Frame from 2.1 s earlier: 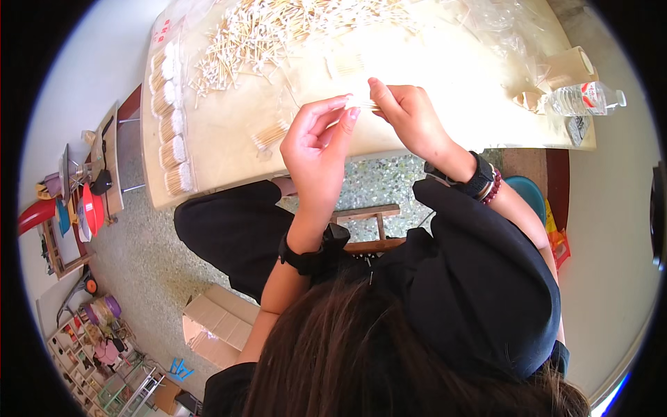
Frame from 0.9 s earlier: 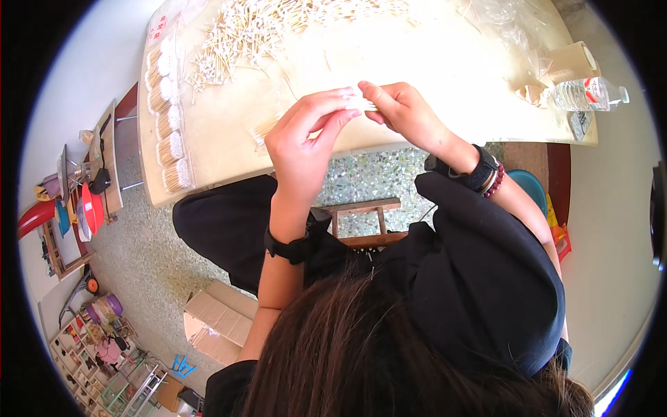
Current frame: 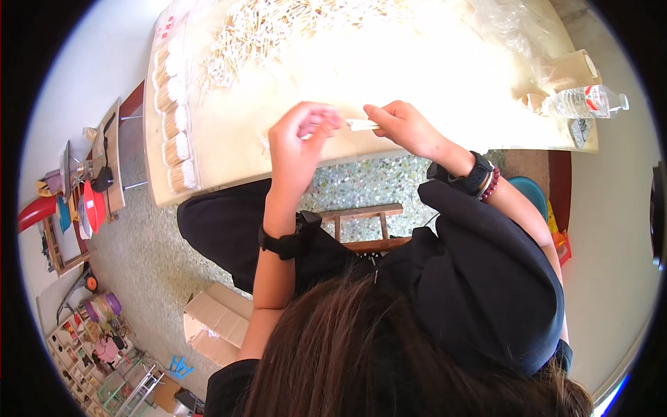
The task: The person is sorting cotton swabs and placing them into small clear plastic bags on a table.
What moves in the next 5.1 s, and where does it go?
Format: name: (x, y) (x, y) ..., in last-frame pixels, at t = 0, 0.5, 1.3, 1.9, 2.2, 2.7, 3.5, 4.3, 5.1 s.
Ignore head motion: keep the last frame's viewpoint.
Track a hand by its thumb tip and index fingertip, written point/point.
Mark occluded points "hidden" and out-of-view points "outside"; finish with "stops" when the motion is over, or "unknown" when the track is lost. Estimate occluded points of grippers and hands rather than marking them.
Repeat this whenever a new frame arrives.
small clear plastic bag of cotton swabs: (266, 138) (286, 130) (345, 135) (351, 136) (355, 136) (351, 137) (359, 138) stops
left hand: (346, 123)/(339, 115) (328, 117)/(312, 97) (329, 139)/(335, 129) (332, 146)/(336, 137) (343, 140)/(344, 135) (356, 141)/(350, 127) (358, 140)/(352, 126) (357, 147)/(350, 126) (355, 154)/(351, 124)
right hand: (361, 106)/(392, 135) (369, 103)/(379, 130) (377, 105)/(391, 125) (374, 105)/(384, 117) (370, 105)/(377, 107) (370, 103)/(377, 107) (384, 134)/(377, 121) (378, 134)/(371, 128) (372, 138)/(371, 132)

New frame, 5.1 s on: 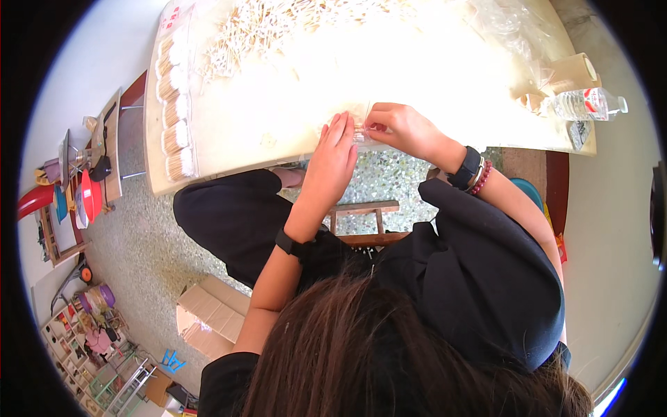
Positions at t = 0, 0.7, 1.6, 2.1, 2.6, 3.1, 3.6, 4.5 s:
left hand: (353, 147)/(350, 117) (336, 148)/(318, 102) (334, 142)/(340, 123) (336, 142)/(345, 126) (342, 142)/(346, 121) (345, 141)/(346, 122) (357, 144)/(361, 117) unknown
right hand: (371, 132)/(370, 126) (370, 128)/(370, 125) (373, 132)/(362, 115) (373, 126)/(371, 112) (377, 130)/(377, 114) (409, 132)/(404, 117) (396, 126)/(394, 112) (377, 124)/(355, 91)

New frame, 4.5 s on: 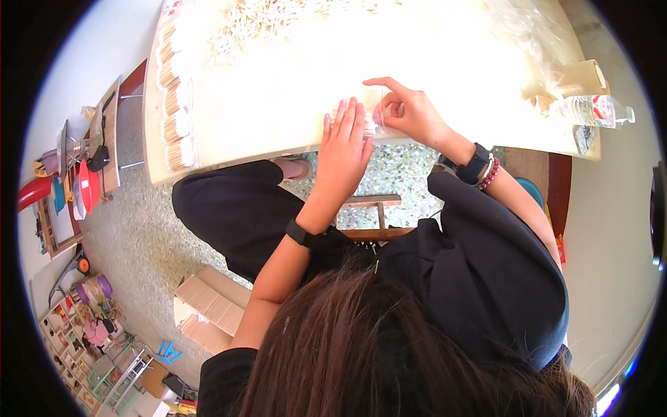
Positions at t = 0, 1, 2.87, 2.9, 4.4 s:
small clear plastic bag of cotton swabs: (368, 123) (353, 124) (350, 123) (350, 123) (337, 119)
right hand: (387, 117)/(366, 83) (377, 113)/(363, 74) (373, 109)/(355, 77) (373, 109)/(355, 76) (401, 93)/(392, 77)

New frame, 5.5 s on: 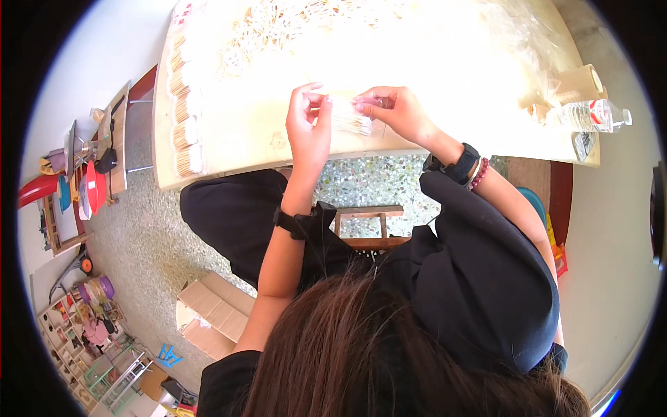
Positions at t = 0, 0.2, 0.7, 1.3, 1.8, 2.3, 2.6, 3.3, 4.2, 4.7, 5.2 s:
small clear plastic bag of cotton swabs: (349, 117) (355, 116) (368, 133) (369, 133) (234, 118) stops
left hand: (329, 98)/(322, 85) (334, 99)/(322, 81) (341, 109)/(335, 91) (344, 108)/(331, 92) (226, 99)/(214, 80) (267, 27)/(255, 21) (277, 27)/(266, 21) (268, 21)/(265, 19) outside outside (300, 3)/outside

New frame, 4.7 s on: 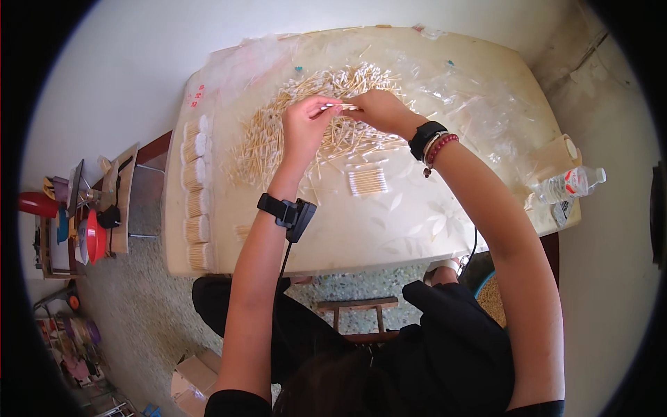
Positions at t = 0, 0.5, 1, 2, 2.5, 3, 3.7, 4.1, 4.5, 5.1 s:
handful of cotton swabs: (340, 106) (319, 114) (343, 131) (374, 140) (382, 153) stops
aligned batch of cotton swabs: (368, 181) (368, 181) (368, 181) (369, 180) (365, 184) (368, 196) (370, 204) stops
left hand: (336, 107)/(337, 101) (306, 119)/(303, 112) (346, 133)/(344, 123) (353, 183)/(361, 171) (343, 182)/(357, 171) (339, 195)/(359, 181) (354, 243)/(358, 210) (354, 241)/(361, 207) (353, 242)/(361, 209) (362, 226)/(360, 211)
right hand: (341, 115)/(346, 110) (386, 106)/(392, 97) (345, 118)/(356, 148) (370, 138)/(382, 148) (373, 178)/(365, 172) (381, 191)/(371, 186) (390, 231)/(377, 208) (388, 233)/(378, 207) (391, 232)/(380, 207) (388, 227)/(382, 209)

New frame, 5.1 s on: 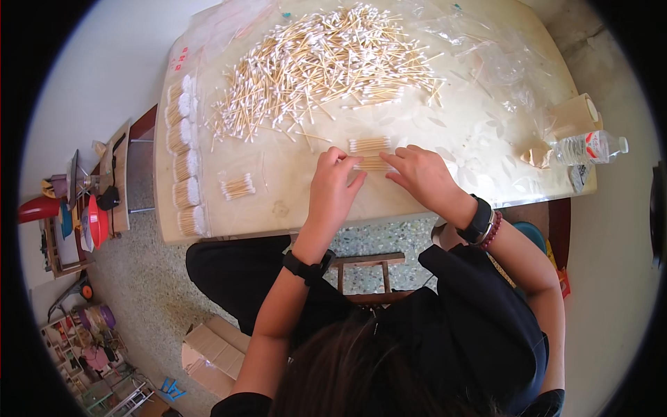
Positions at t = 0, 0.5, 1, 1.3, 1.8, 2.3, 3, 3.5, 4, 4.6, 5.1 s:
aligned batch of cotton swabs: (371, 156) (373, 154) (373, 160) (374, 162) (375, 161) (378, 165) (373, 165) (375, 166) (372, 165) (372, 178) (373, 183)
left hand: (361, 175)/(359, 159) (370, 168)/(367, 134) (368, 173)/(368, 146) (367, 173)/(367, 153) (366, 171)/(370, 156) (367, 171)/(370, 166) (367, 173)/(372, 164) (367, 174)/(372, 164) (366, 175)/(370, 165) (363, 180)/(363, 174) (361, 186)/(367, 176)
right hand: (391, 176)/(384, 156) (389, 164)/(375, 134) (391, 172)/(381, 151) (391, 173)/(382, 154) (390, 170)/(383, 157) (389, 169)/(389, 162) (387, 171)/(388, 166) (393, 169)/(388, 163) (377, 168)/(388, 167) (368, 168)/(385, 193) (368, 172)/(390, 195)

